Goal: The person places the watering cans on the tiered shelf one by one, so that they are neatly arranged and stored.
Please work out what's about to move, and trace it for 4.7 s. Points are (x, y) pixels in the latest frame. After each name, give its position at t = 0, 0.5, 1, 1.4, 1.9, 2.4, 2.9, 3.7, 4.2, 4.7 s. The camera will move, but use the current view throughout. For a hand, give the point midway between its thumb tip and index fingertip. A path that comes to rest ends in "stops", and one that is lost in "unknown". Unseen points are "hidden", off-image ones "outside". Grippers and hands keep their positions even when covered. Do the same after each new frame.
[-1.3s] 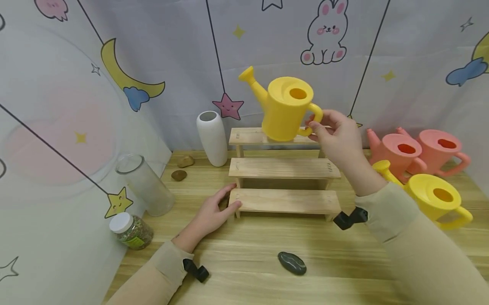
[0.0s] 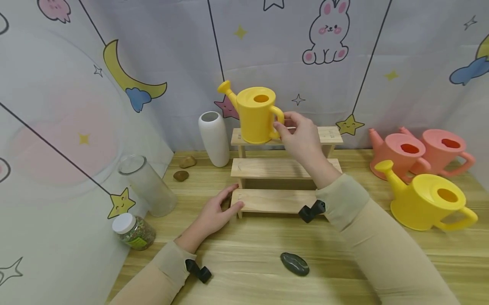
large yellow watering can: (425, 202) (425, 202) (425, 202) (425, 202) (425, 202) (425, 202) (425, 202) (426, 203) (430, 187) (418, 145)
right hand: (274, 122) (290, 118) (355, 142) (408, 163) (460, 181) (469, 200) (460, 207) (455, 216) (456, 203) (445, 163)

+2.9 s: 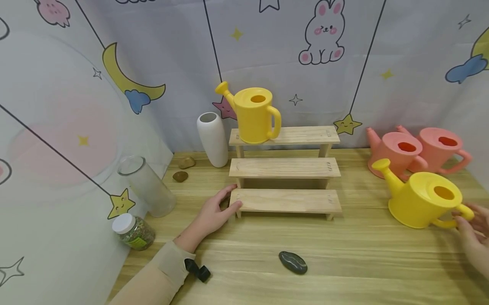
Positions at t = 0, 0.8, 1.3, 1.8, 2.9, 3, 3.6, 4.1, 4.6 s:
large yellow watering can: (423, 200) (421, 201) (424, 184) (412, 144) (333, 112) (331, 112) (319, 114) stops
right hand: (457, 205) (451, 214) (452, 200) (440, 162) (356, 124) (353, 122) (341, 120) (347, 125) (377, 133)

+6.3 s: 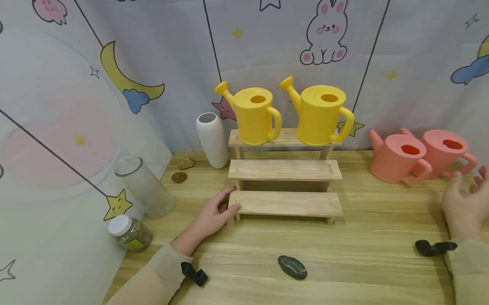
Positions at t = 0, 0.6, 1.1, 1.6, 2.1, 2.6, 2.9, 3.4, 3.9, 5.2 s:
small pink watering can: (439, 153) (439, 153) (441, 156) (467, 154) (483, 129) (453, 114) (426, 101) (337, 122) (279, 137) (250, 156)
right hand: (472, 170) (465, 166) (459, 172) (469, 172) (486, 153) unknown

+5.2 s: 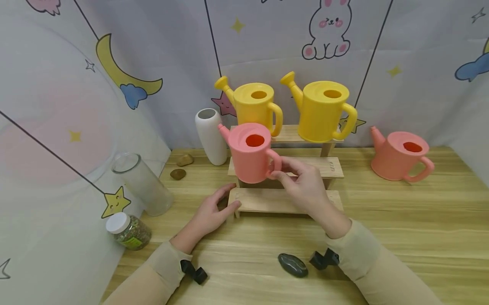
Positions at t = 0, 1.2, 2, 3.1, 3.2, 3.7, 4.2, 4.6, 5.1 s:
large pink watering can: (399, 156) (399, 156) (399, 156) (399, 156) (399, 156) (399, 156) (400, 156) (401, 157) (423, 133)
right hand: (270, 167) (278, 161) (367, 135) (437, 149) (438, 152) (431, 158) (423, 161) (425, 165) (436, 148)

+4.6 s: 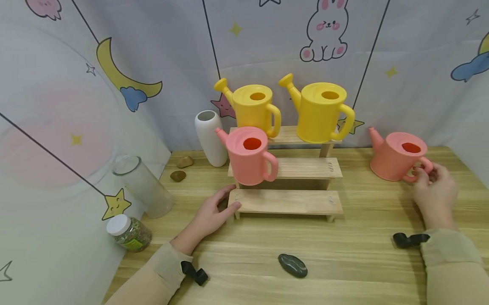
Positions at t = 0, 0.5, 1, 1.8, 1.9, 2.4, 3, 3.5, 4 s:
large pink watering can: (398, 157) (419, 133) (434, 100) (374, 119) (366, 123) (336, 138) (323, 149) (319, 155) hidden
right hand: (422, 165) (433, 148) (442, 132) (396, 149) (387, 152) (355, 159) (341, 169) (337, 171) unknown

